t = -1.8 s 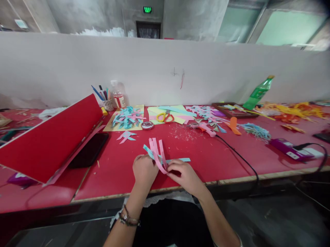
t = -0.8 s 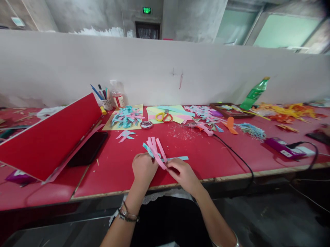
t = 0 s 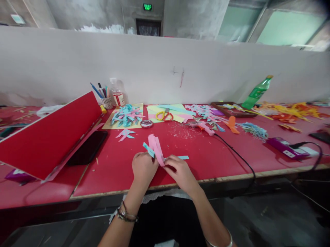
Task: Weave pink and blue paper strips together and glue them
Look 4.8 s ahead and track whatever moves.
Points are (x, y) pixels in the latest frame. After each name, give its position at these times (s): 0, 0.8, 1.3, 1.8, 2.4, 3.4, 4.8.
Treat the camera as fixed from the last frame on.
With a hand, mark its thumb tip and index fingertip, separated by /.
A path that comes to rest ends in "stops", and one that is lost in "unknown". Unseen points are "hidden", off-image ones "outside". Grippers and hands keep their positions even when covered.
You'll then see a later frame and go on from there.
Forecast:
left hand: (156, 155)/(152, 161) (153, 175)/(161, 166) (157, 181)/(162, 168) (156, 181)/(161, 167) (156, 178)/(163, 165) (150, 162)/(158, 157) (164, 167)/(158, 158)
right hand: (165, 166)/(162, 168) (168, 176)/(162, 173) (169, 176)/(164, 176) (168, 176)/(164, 177) (180, 162)/(173, 158) (176, 158)/(178, 156) (160, 146)/(160, 148)

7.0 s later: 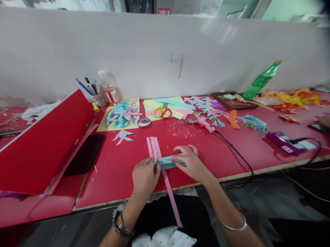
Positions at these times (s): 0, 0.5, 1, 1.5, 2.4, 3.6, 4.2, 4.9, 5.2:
left hand: (157, 162)/(156, 165) (157, 166)/(160, 166) (153, 165)/(159, 159) (154, 165)/(159, 159) (159, 162)/(157, 163) (153, 158)/(152, 167) stops
right hand: (175, 161)/(172, 161) (172, 159)/(171, 152) (174, 159)/(171, 154) (176, 159)/(172, 154) (158, 156)/(156, 157) (168, 191)/(162, 182) (164, 169)/(166, 169) (166, 173)/(162, 168) (166, 170)/(162, 163)

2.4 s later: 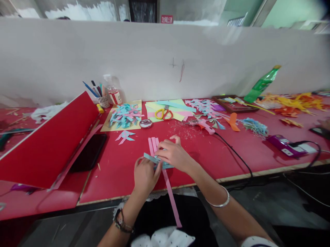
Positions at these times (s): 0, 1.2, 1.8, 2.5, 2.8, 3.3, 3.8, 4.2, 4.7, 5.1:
left hand: (159, 162)/(157, 163) (153, 158)/(152, 167) (153, 158)/(152, 165) (153, 158)/(153, 167) (154, 158)/(153, 166) (154, 159)/(153, 166) (154, 159)/(152, 167) (156, 161)/(157, 161) (154, 171)/(158, 161) (155, 171)/(158, 164)
right hand: (159, 155)/(157, 157) (167, 190)/(162, 181) (164, 168)/(166, 169) (166, 172)/(163, 167) (166, 170)/(162, 163) (166, 169)/(162, 165) (164, 168)/(164, 167) (165, 169)/(164, 168) (167, 167)/(162, 163) (165, 167)/(162, 165)

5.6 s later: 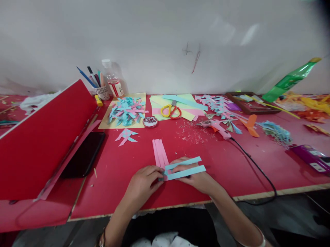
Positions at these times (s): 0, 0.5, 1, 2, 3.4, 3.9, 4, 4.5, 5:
pink hot glue gun: (216, 126) (216, 126) (216, 126) (216, 126) (216, 126) (227, 120) (227, 124) (191, 160) (190, 160)
left hand: (161, 181)/(164, 180) (162, 181)/(164, 179) (162, 180)/(164, 174) (163, 182)/(167, 181) (164, 179)/(167, 180) (163, 176)/(166, 180) (163, 175)/(166, 179) (161, 172)/(165, 176) (161, 173)/(166, 176)
right hand: (176, 178)/(171, 175) (173, 178)/(169, 176) (172, 177)/(168, 175) (173, 177)/(169, 174) (218, 137)/(215, 133) (229, 129)/(229, 124) (229, 137)/(230, 129) (197, 175)/(202, 160) (199, 173)/(201, 161)

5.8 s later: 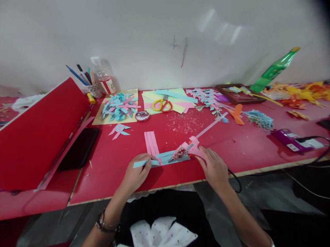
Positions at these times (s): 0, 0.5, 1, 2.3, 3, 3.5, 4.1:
pink hot glue gun: (188, 149) (192, 148) (197, 147) (201, 146) (208, 145) (210, 145) (197, 124)
right hand: (197, 156)/(197, 147) (203, 155)/(202, 146) (204, 157)/(207, 146) (211, 155)/(211, 145) (220, 154)/(220, 145) (221, 154)/(221, 143) (201, 130)/(202, 122)

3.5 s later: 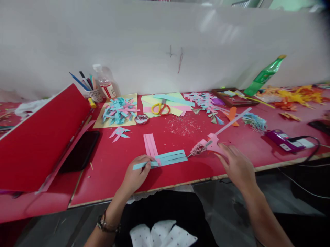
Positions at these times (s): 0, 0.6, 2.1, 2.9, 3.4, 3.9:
pink hot glue gun: (207, 145) (194, 126) stops
left hand: (150, 162)/(154, 166) (152, 162)/(156, 165) (153, 167)/(157, 167) stops
right hand: (217, 154)/(217, 144) (198, 132)/(199, 124) (186, 157)/(180, 156) (163, 177)/(161, 166) (169, 175)/(167, 165) (176, 172)/(176, 162)

